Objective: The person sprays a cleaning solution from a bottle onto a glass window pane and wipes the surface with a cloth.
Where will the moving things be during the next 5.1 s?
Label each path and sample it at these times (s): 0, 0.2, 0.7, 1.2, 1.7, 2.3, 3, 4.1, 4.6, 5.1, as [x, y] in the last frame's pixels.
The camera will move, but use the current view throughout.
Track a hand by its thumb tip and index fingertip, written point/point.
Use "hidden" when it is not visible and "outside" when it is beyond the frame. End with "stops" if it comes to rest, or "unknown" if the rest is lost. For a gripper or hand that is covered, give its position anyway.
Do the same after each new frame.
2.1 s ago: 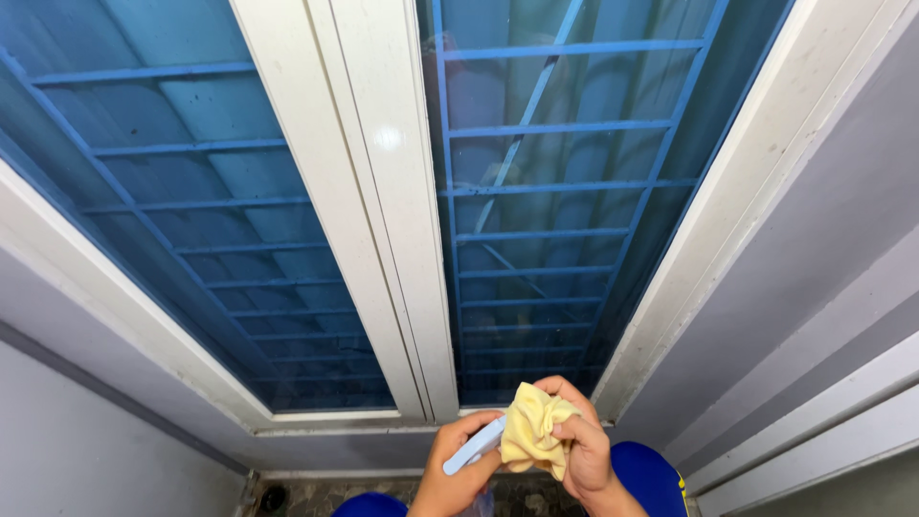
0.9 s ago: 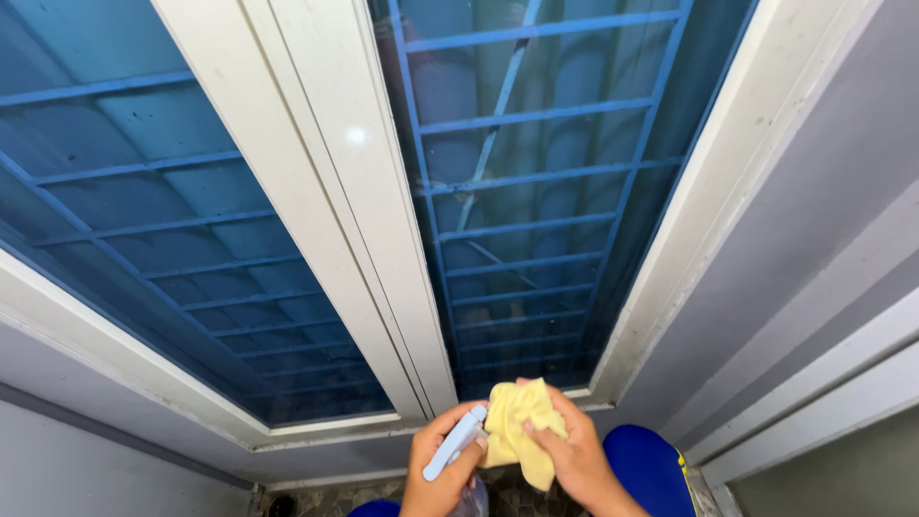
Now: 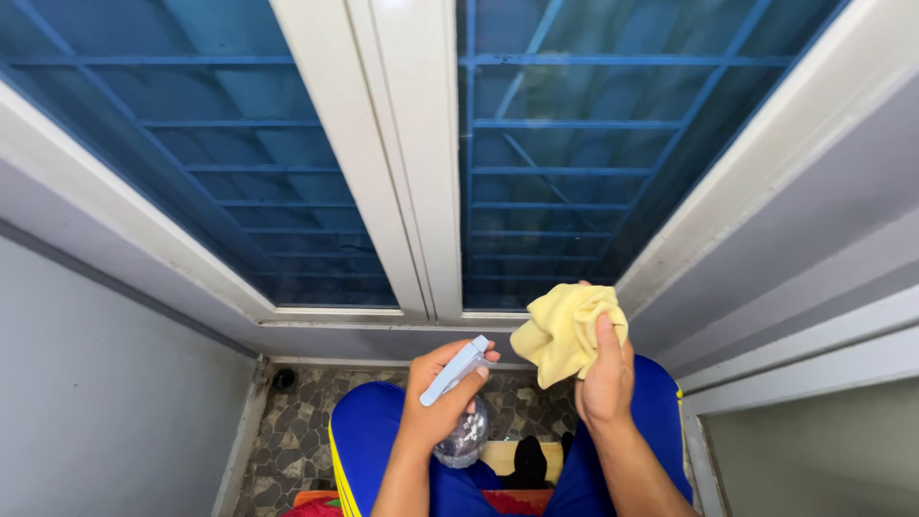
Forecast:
clear spray bottle with light blue trigger: [458, 411] [457, 415] [456, 384] [468, 281] [459, 292] [449, 300] [441, 313] [437, 322] stops
yellow cloth: [570, 332] [569, 340] [568, 325] [656, 182] [662, 57] [659, 89] [568, 96] [633, 119] [594, 154] [633, 55]
left hand: [483, 369]/[489, 345] [477, 371]/[483, 347] [480, 336]/[486, 327] [499, 230]/[505, 223] [489, 243]/[499, 234] [477, 253]/[486, 243] [470, 265]/[477, 254] [460, 272]/[469, 261] [459, 281]/[467, 268] [461, 280]/[469, 265]
right hand: [607, 317]/[588, 289] [610, 316]/[587, 298] [602, 304]/[591, 282] [660, 165]/[699, 138] [625, 53]/[671, 9] [639, 101]/[659, 65] [565, 122]/[552, 85] [632, 141]/[627, 101] [587, 171]/[572, 140] [616, 76]/[624, 23]

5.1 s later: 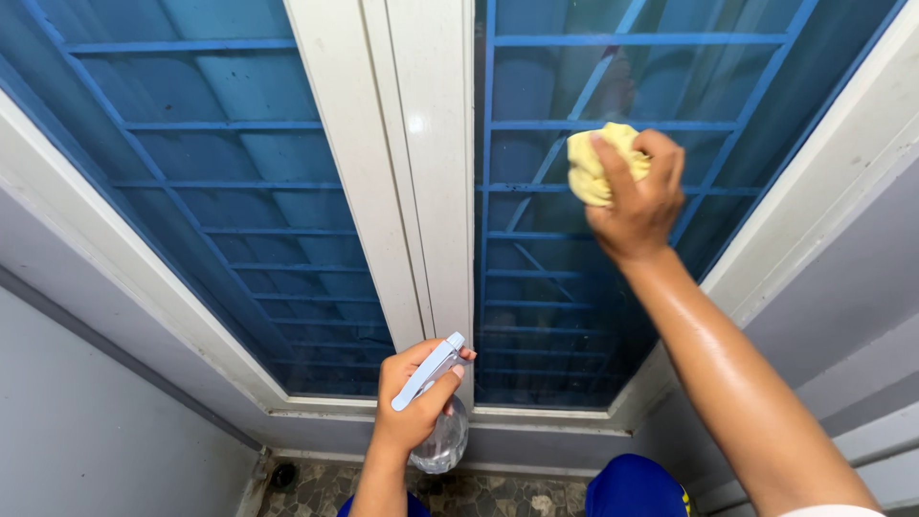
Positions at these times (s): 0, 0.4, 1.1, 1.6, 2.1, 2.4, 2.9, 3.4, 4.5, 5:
clear spray bottle with light blue trigger: [435, 411] [436, 411] [436, 400] [443, 403] [452, 404] [453, 406] [459, 400] [454, 338] [433, 289] [430, 288]
yellow cloth: [606, 164] [602, 258] [548, 209] [563, 268] [667, 189] [639, 219] [638, 167] [619, 232] [549, 178] [629, 133]
left hand: [458, 367]/[466, 352] [460, 366]/[468, 351] [458, 358]/[466, 341] [464, 360]/[473, 342] [474, 362]/[483, 346] [474, 364]/[482, 348] [488, 358]/[497, 341] [480, 297]/[490, 286] [464, 235]/[473, 228] [463, 240]/[475, 234]
right hand: [594, 180]/[594, 140] [594, 271]/[572, 252] [541, 225]/[529, 191] [559, 278]/[540, 266] [663, 210]/[660, 169] [636, 239]/[626, 202] [646, 185]/[633, 145] [608, 244]/[607, 221] [539, 199]/[530, 171] [622, 151]/[615, 120]

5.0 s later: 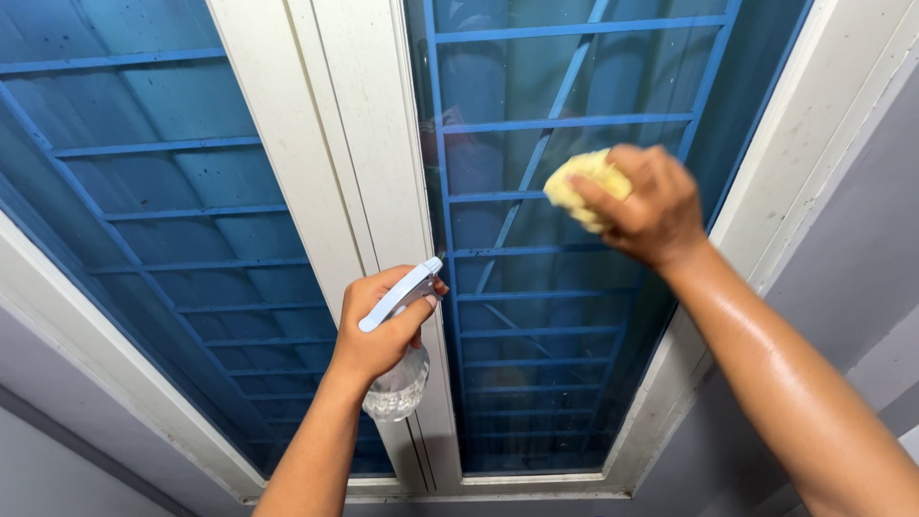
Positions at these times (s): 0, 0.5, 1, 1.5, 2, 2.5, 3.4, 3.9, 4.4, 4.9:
yellow cloth: [587, 188] [529, 219] [522, 252] [536, 216] [527, 220] [531, 218] [529, 287] [516, 220] [496, 289] [514, 216]
left hand: [430, 298]/[442, 291] [434, 292]/[445, 284] [425, 286]/[434, 273] [437, 292]/[447, 280] stops
right hand: [584, 206]/[571, 177] [506, 229]/[506, 206] [496, 265]/[494, 248] [512, 221]/[523, 195] [503, 225]/[508, 203] [505, 221]/[512, 199] [519, 294]/[510, 275] [504, 242]/[500, 207] [490, 294]/[475, 281] [502, 232]/[499, 197]

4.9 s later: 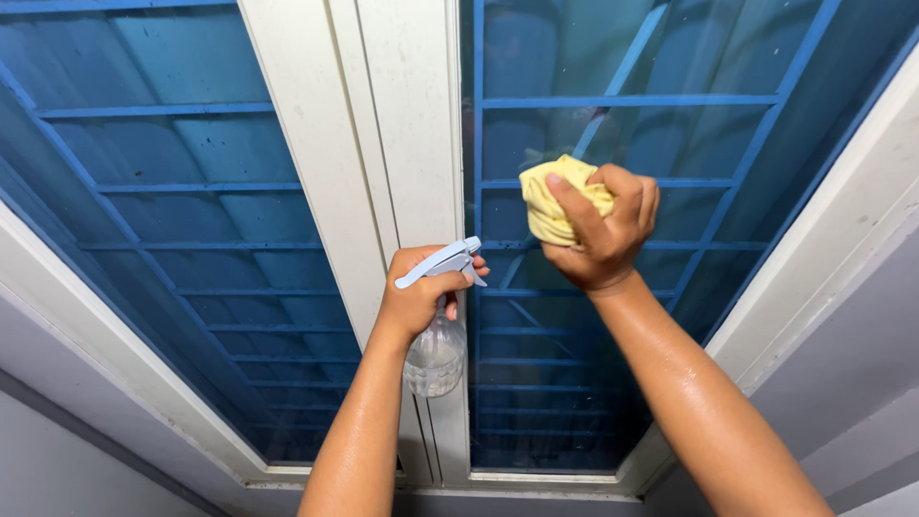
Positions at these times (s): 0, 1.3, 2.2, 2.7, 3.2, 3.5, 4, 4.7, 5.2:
yellow cloth: [564, 200] [554, 304] [520, 266] [539, 258] [586, 207] [577, 217] stops
right hand: [548, 217]/[552, 178] [542, 319]/[538, 290] [511, 282]/[504, 251] [538, 267]/[522, 253] [564, 208]/[574, 184] [559, 228]/[566, 200] [553, 224]/[566, 199] [554, 226]/[565, 202] [548, 226]/[562, 205]

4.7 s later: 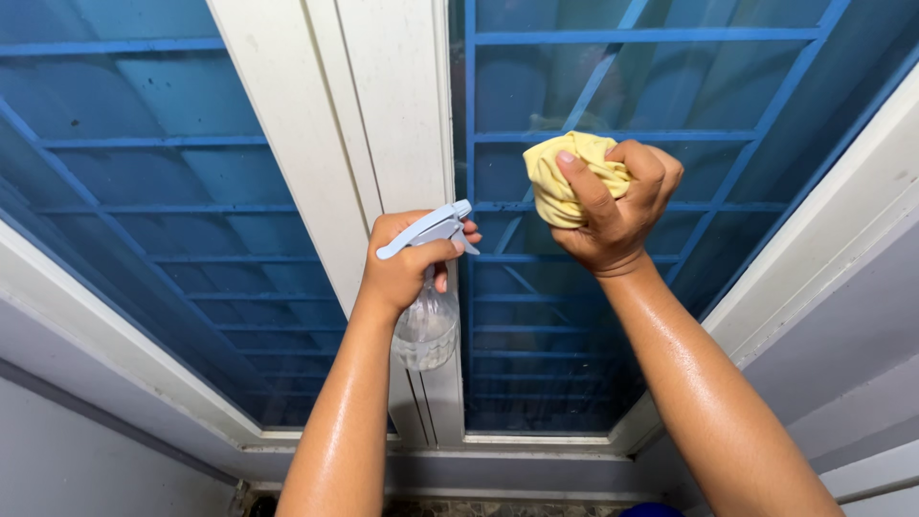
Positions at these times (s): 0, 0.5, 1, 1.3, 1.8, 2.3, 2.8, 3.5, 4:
yellow cloth: [573, 178] [569, 180] [570, 183] [561, 212] stops
right hand: [548, 185]/[560, 157] [541, 185]/[557, 161] [544, 195]/[556, 166] [537, 219]/[547, 196] [536, 221]/[550, 199] [534, 222]/[552, 200] stops

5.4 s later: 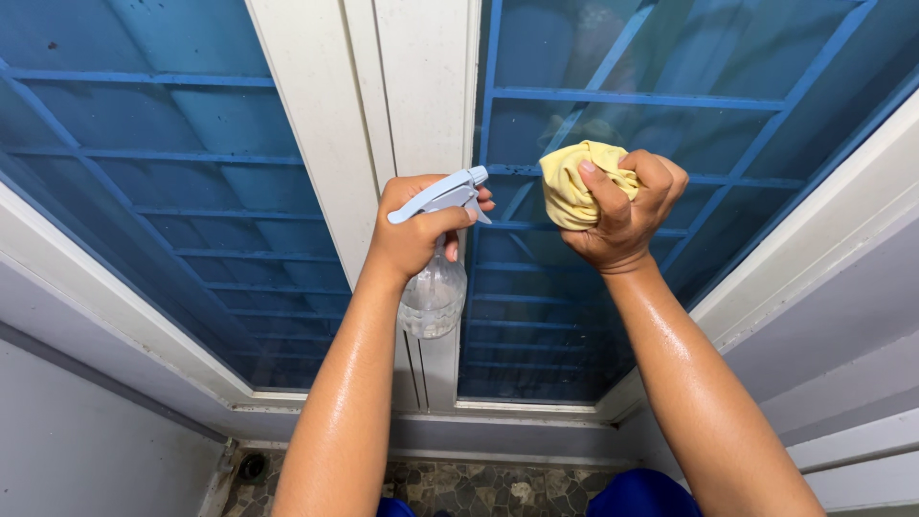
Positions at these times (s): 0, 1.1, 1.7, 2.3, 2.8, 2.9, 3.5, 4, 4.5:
clear spray bottle with light blue trigger: [434, 260] [428, 264] [429, 262] [431, 263] [431, 264] [431, 265] [423, 284] [430, 287] [432, 282]
left hand: [467, 213]/[482, 197] [462, 217]/[479, 202] [463, 216]/[480, 200] [465, 217]/[479, 201] [465, 219]/[481, 200] [465, 219]/[481, 200] [456, 245]/[467, 226] stops
right hand: [548, 189]/[583, 168] [555, 195]/[585, 174] [548, 191]/[584, 175] [546, 194]/[585, 175] [548, 194]/[587, 176] [550, 192]/[587, 176] [549, 181]/[592, 155] [555, 181]/[583, 156] [568, 191]/[576, 160]

